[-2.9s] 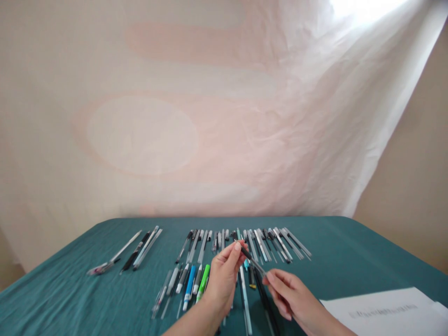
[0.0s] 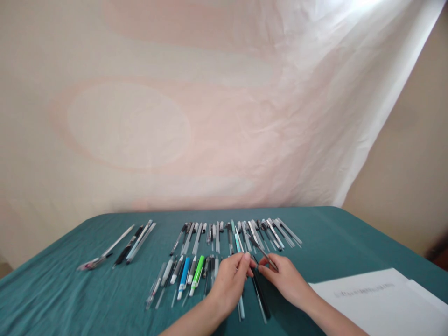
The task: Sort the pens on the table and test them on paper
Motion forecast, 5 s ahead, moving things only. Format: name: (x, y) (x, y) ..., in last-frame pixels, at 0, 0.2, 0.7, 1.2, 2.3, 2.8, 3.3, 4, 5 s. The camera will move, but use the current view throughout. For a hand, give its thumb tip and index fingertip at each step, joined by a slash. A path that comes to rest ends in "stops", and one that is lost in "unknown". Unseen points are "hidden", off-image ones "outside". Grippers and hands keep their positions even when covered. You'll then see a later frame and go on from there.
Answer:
clear pen with black grip: (267, 259) (268, 257) (268, 259) (257, 260) hidden (271, 280) (273, 292) stops
thin black ink refill: hidden hidden hidden hidden (225, 231) (232, 244) (246, 261) (267, 288) (279, 297)
left hand: (250, 255)/(258, 268) (250, 254)/(258, 269) (249, 252)/(252, 251) (241, 241)/(243, 239) (216, 220)/(217, 221) (222, 225)/(224, 230) (238, 237)/(241, 248) (254, 250)/(255, 253) (235, 235)/(237, 233)
right hand: (260, 266)/(261, 270) (262, 263)/(261, 267) (261, 260)/(262, 272) (261, 261)/(255, 275) (272, 269)/(272, 271) (269, 277)/(269, 273) (265, 267)/(265, 273) (264, 271)/(268, 281) (272, 269)/(277, 281)

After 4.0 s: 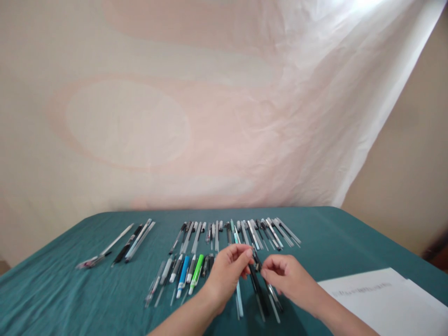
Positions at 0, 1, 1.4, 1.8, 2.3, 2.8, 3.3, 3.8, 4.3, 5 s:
thin black ink refill: (266, 287) (277, 296) (277, 296) (277, 296) (277, 296) (277, 296) hidden hidden hidden hidden
translucent gray pen: (141, 241) (141, 241) (141, 241) (148, 236) (155, 231) (187, 221) (265, 269) (274, 297) (270, 303) (267, 301)
left hand: (253, 250)/(254, 253) (234, 234)/(236, 232) (195, 225)/(195, 219) (153, 232)/(154, 227) (155, 229)/(156, 230) (193, 214)/(194, 216) (266, 248)/(274, 255) (271, 263)/(277, 272) (270, 262)/(273, 276) (269, 261)/(274, 275)
right hand: (263, 270)/(266, 280) (271, 268)/(275, 280) (269, 272)/(275, 284) (269, 271)/(277, 282) (269, 270)/(276, 281) (269, 269)/(275, 282) (278, 245)/(266, 248) (274, 253)/(261, 260) (271, 258)/(257, 262) (270, 257)/(257, 262)

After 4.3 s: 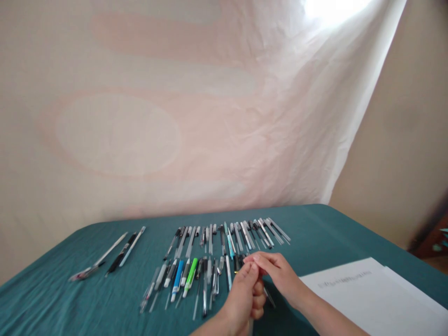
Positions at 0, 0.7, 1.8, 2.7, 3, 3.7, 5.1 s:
translucent gray pen: (253, 294) (250, 293) (250, 300) (248, 294) (248, 294) (248, 295) (232, 243)
left hand: (257, 259)/(261, 272) (256, 258)/(262, 271) (253, 263)/(256, 272) (249, 259)/(252, 268) (250, 261)/(252, 268) (251, 260)/(253, 268) (232, 241)/(237, 238)
right hand: (257, 255)/(246, 260) (256, 254)/(246, 260) (259, 257)/(257, 251) (260, 257)/(258, 257) (260, 258)/(257, 257) (261, 258)/(257, 257) (250, 257)/(248, 270)

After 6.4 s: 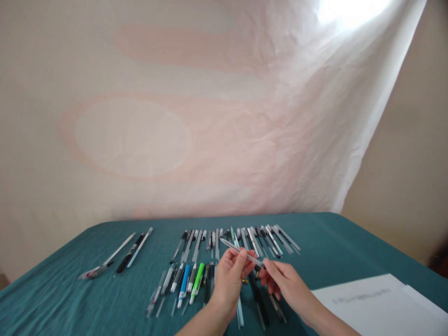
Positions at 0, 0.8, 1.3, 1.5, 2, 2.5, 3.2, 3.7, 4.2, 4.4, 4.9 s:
translucent gray pen: (244, 254) (243, 253) (243, 253) (243, 253) (241, 253) (221, 237) (243, 252) (244, 255) (239, 254) stops
left hand: (244, 251)/(245, 256) (243, 251)/(244, 255) (244, 252)/(244, 256) (243, 251)/(243, 256) (243, 252)/(242, 256) (224, 237)/(224, 238) (246, 250)/(247, 253) stops
right hand: (265, 260)/(261, 276) (263, 264)/(260, 275) (261, 267)/(261, 272) (263, 263)/(258, 273) (260, 269)/(259, 270) (266, 265)/(262, 269) (261, 267)/(258, 274) (260, 275)/(260, 287) (267, 262)/(262, 259) (268, 263)/(261, 259) (267, 270)/(266, 274)

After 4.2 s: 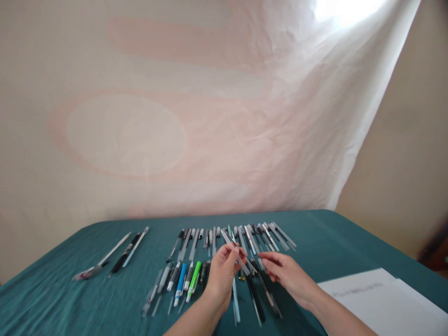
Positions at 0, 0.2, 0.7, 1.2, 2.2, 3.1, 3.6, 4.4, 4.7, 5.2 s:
translucent gray pen: (235, 252) (235, 252) (236, 253) (237, 255) (247, 268) (271, 276) (276, 286) stops
left hand: (239, 247)/(240, 247) (239, 247)/(240, 248) (241, 248)/(241, 249) (242, 249)/(242, 251) (255, 259)/(258, 262) (260, 273)/(253, 254) (282, 316)/(277, 288) (277, 309)/(274, 285) (219, 247)/(221, 236) (145, 238)/(144, 238)
right hand: (264, 260)/(258, 256) (264, 260)/(257, 256) (263, 267)/(262, 271) (263, 268)/(261, 271) (256, 271)/(260, 289) (271, 277)/(281, 292) (274, 283)/(286, 294) (278, 275)/(288, 285) (283, 276)/(295, 287) (302, 276)/(313, 293)

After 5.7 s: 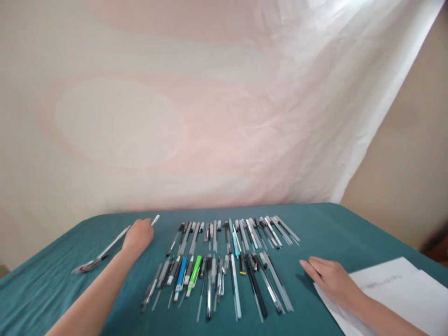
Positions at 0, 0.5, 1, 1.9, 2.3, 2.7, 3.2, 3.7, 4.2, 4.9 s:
white and pale blue pen: (149, 230) (237, 263) (278, 300) (272, 307) (272, 308) (273, 308) (273, 309) (270, 305) (267, 286) (272, 270)
small clear pen cap: hidden (251, 230) (284, 271) (288, 249) (282, 255) (278, 262) stops
left hand: (153, 224)/(154, 225) (249, 242)/(252, 242) (284, 267)/(287, 289) (275, 268)/(284, 276) (270, 267)/(280, 274) (269, 268)/(281, 279) (270, 268)/(280, 278) (264, 263)/(275, 272) (253, 248)/(259, 247) (255, 244)/(259, 239)
right hand: (302, 264)/(312, 279) (296, 254)/(300, 264) (279, 256)/(278, 271) (290, 246)/(282, 253) (281, 254)/(278, 247) (281, 259)/(274, 256) (279, 271)/(271, 252) (279, 263)/(271, 249) (275, 273)/(280, 296) (271, 275)/(279, 285)

